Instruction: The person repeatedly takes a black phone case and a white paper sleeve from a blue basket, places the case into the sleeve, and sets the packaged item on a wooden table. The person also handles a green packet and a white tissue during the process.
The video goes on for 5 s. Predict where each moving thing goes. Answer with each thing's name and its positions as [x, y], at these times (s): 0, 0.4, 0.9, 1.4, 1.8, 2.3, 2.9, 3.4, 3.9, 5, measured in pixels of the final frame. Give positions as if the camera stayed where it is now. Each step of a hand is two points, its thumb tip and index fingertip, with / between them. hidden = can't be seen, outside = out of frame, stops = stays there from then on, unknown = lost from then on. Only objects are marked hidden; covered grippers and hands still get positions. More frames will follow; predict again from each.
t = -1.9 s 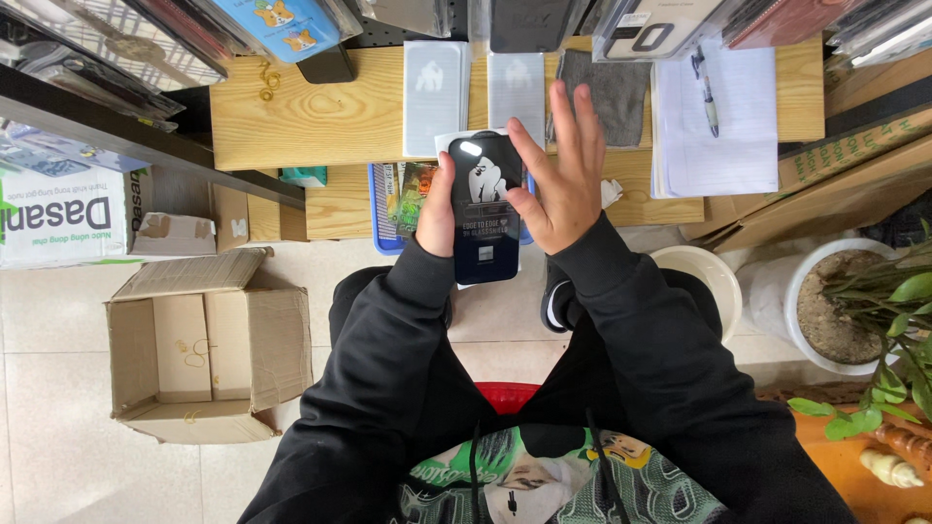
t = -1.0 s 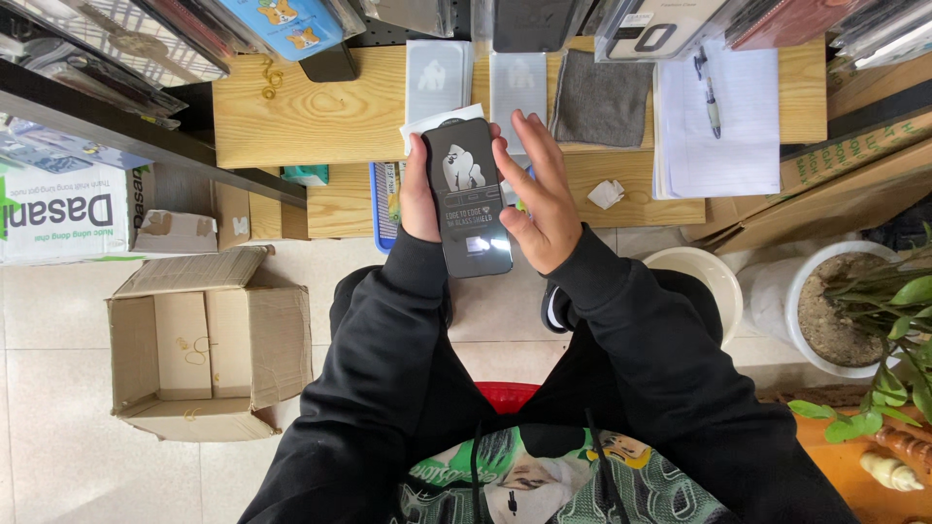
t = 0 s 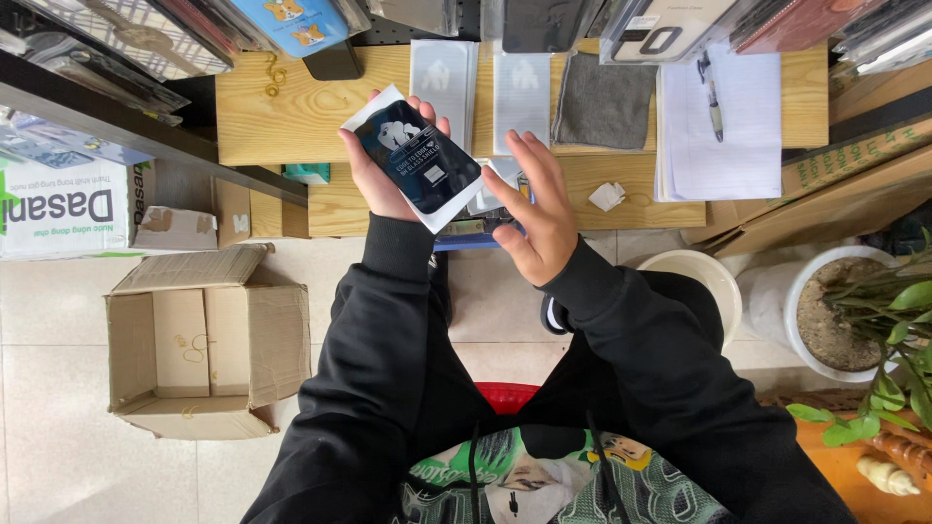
black screen protector with gorilla print: [417, 157] [425, 160] [433, 162] [428, 164] [444, 170] [508, 211] [515, 204] [531, 197] [571, 177] [561, 176]
white paper sleeve: [437, 211] [443, 216] [447, 218] [439, 221] [428, 204] [487, 214] [500, 178] [480, 170] [453, 170] [471, 169]
left hand: [344, 137]/[378, 105] [351, 136]/[388, 111] [360, 130]/[404, 109] [355, 126]/[402, 103] [382, 117]/[414, 102] [487, 162]/[510, 125] [550, 228]/[501, 121] [514, 193]/[475, 112] [440, 147]/[446, 126] [462, 149]/[472, 151]
right hand: [505, 239]/[484, 179] [481, 273]/[458, 210] [489, 272]/[458, 214] [490, 274]/[461, 224] [487, 290]/[450, 243] [514, 216]/[488, 170] [534, 179]/[517, 136] [554, 169]/[522, 124] [641, 137]/[548, 114] [629, 125]/[537, 130]

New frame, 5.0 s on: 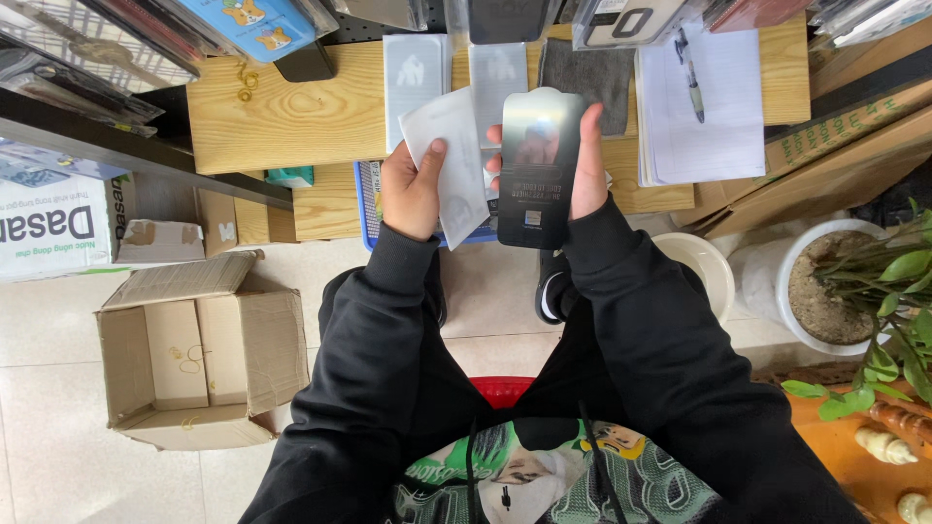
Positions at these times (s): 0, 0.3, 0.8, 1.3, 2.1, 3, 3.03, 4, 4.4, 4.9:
black screen protector with gorilla print: [537, 169] [542, 171] [538, 140] [545, 138] [521, 191] [511, 196] [511, 196] [604, 114] [588, 115] [586, 118]
white paper sleeve: [449, 166] [451, 164] [469, 152] [468, 149] [462, 150] [473, 160] stops
left hand: [438, 146]/[449, 148] [441, 144]/[449, 164] [458, 155]/[456, 168] [461, 154]/[459, 158] [456, 157]/[464, 154] [458, 167]/[468, 161] [457, 167]/[467, 160] [456, 172]/[467, 155] [455, 174]/[466, 155] [459, 180]/[471, 158]
right hand: [602, 114]/[511, 123] [609, 133]/[510, 131] [500, 161]/[552, 90] [525, 142]/[576, 81] [508, 224]/[521, 131] [492, 206]/[505, 134] [495, 204]/[507, 133] [709, 89]/[646, 77] [683, 91]/[639, 81] [674, 87]/[647, 84]

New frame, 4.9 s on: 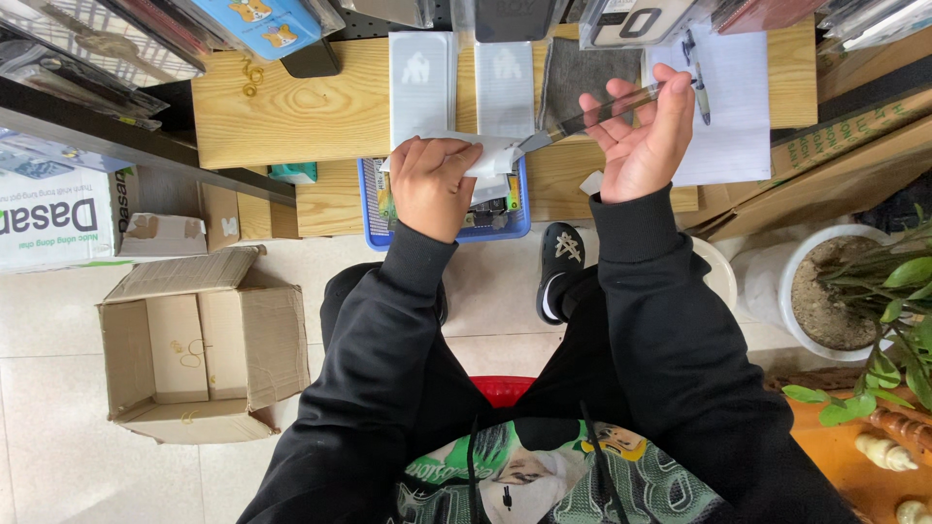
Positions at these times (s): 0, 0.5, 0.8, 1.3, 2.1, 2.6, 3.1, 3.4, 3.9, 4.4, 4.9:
black screen protector with gorilla print: [594, 116] [596, 115] [596, 115] [584, 122] [522, 127] [504, 188] hidden hidden hidden hidden hidden
white paper sleeve: [482, 154] [481, 154] [484, 160] [494, 169] [507, 209] [504, 200] [492, 174] [484, 134] [498, 139] [508, 182] [496, 171]
left hand: [464, 177]/[477, 155] [460, 180]/[476, 157] [466, 176]/[477, 155] [500, 178]/[498, 165] [493, 160]/[493, 189] [474, 155]/[481, 159] [470, 150]/[468, 141] [447, 148]/[424, 125] [493, 157]/[441, 151] [468, 185]/[460, 180] [460, 178]/[448, 158]
right hand: [685, 86]/[656, 83] [694, 89]/[653, 82] [679, 85]/[656, 84] [648, 91]/[659, 74] [540, 134]/[546, 100] [518, 162]/[517, 134] [503, 185]/[511, 146] [522, 140]/[538, 133] [507, 154]/[554, 146] [535, 196]/[553, 183] [538, 181]/[550, 156]

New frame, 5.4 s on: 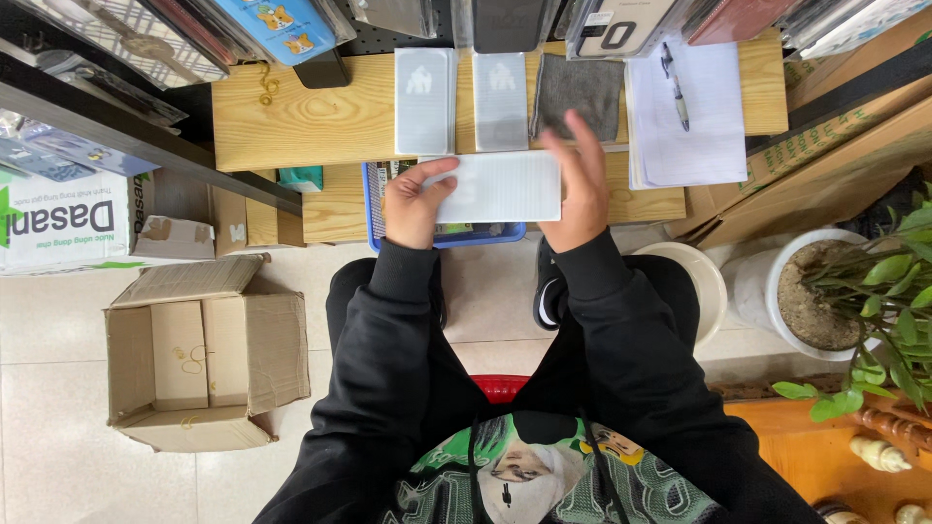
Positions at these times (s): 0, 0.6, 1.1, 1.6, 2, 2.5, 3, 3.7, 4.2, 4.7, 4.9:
white paper sleeve: [491, 188] [504, 176] [498, 168] [494, 165] [461, 163] [487, 174] [498, 139] [501, 94] stops
left hand: [453, 183]/[452, 166] [496, 193]/[454, 182] [474, 177]/[458, 173] [461, 175]/[448, 166] [455, 173]/[458, 156] [489, 193]/[475, 174] [471, 184]/[442, 164] [499, 213]/[483, 203] [322, 189]/[284, 169] [265, 187]/[264, 153] [314, 205]/[315, 205]
right hand: [512, 182]/[543, 146] [506, 191]/[551, 180] [524, 178]/[542, 171] [533, 178]/[542, 174] [485, 215]/[476, 203] [507, 192]/[517, 205] [510, 176]/[510, 171] [508, 132]/[522, 133] [520, 283]/[515, 270] [530, 293]/[523, 265] [529, 270]/[524, 244]

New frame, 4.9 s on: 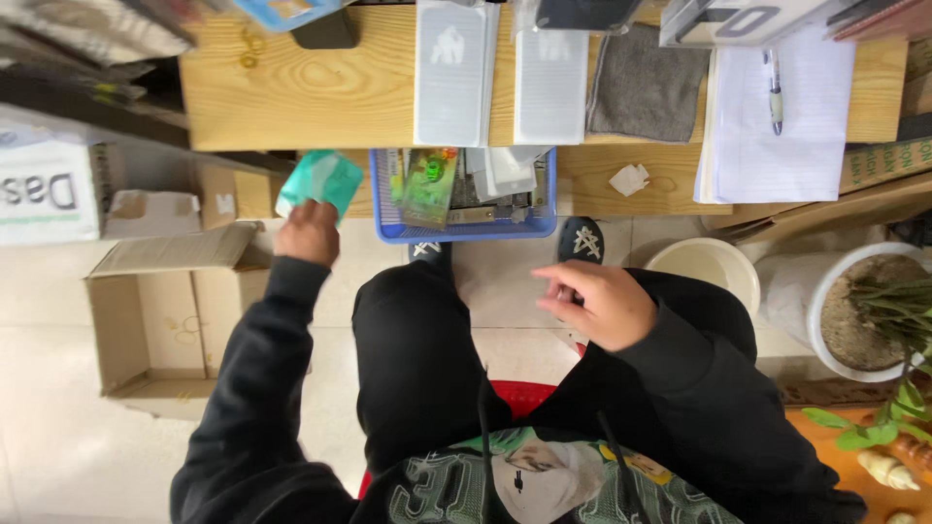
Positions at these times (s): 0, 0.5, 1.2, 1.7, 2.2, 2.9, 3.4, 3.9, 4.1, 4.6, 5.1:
green tissue packet: [320, 185] [504, 231] [499, 216] [494, 222] [495, 222] [474, 217] [486, 217] [490, 214] [481, 210] stops
white tissue: hidden hidden hidden hidden hidden [495, 203] [508, 220] [529, 208] [521, 195] [538, 191] [539, 188]
left hand: [328, 226]/[329, 226] [484, 249]/[481, 265] [453, 223]/[492, 185] [451, 213]/[503, 176] [480, 243]/[473, 165] [435, 197]/[467, 164] [460, 208]/[490, 186] [458, 192]/[490, 183] [456, 199]/[478, 184] [456, 177]/[463, 164] [454, 181]/[472, 168]
right hand: [542, 309]/[538, 281] [515, 225]/[514, 217] [496, 236]/[505, 220] [487, 241]/[498, 240] [486, 248]/[501, 241] [535, 227]/[540, 237] [504, 243]/[512, 232] [541, 221]/[539, 225] [519, 224]/[538, 199] [562, 191]/[570, 189] [566, 189]/[575, 184]

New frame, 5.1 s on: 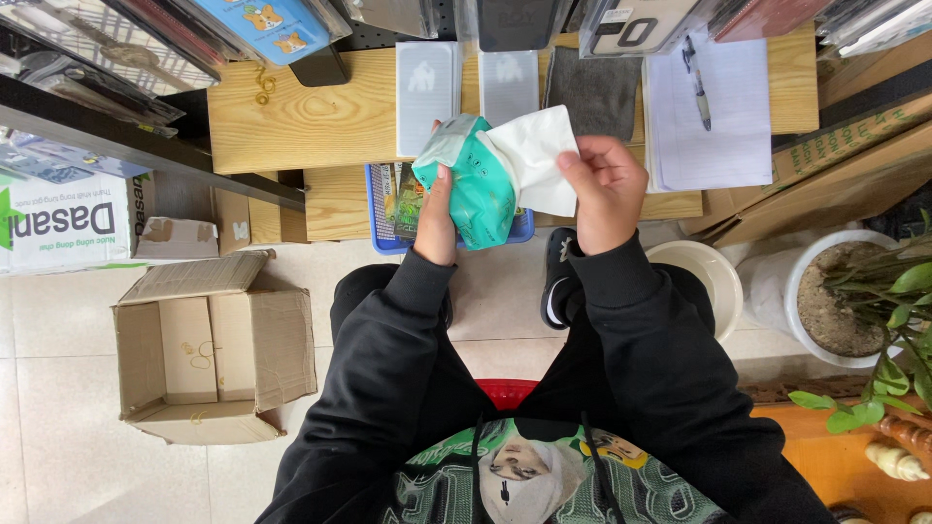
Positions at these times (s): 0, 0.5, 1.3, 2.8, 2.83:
green tissue packet: [466, 179] [448, 174] [440, 169] [326, 176] [326, 176]
white tissue: [533, 159] [506, 202] [515, 168] [512, 212] [507, 208]
left hand: [444, 153]/[462, 141] [439, 190]/[406, 130] [427, 162]/[396, 125] [383, 219]/[385, 201] [417, 235]/[409, 199]
right hand: [561, 159]/[570, 154] [521, 246]/[523, 233] [566, 179]/[564, 190] [544, 165]/[548, 162] [543, 164]/[546, 160]

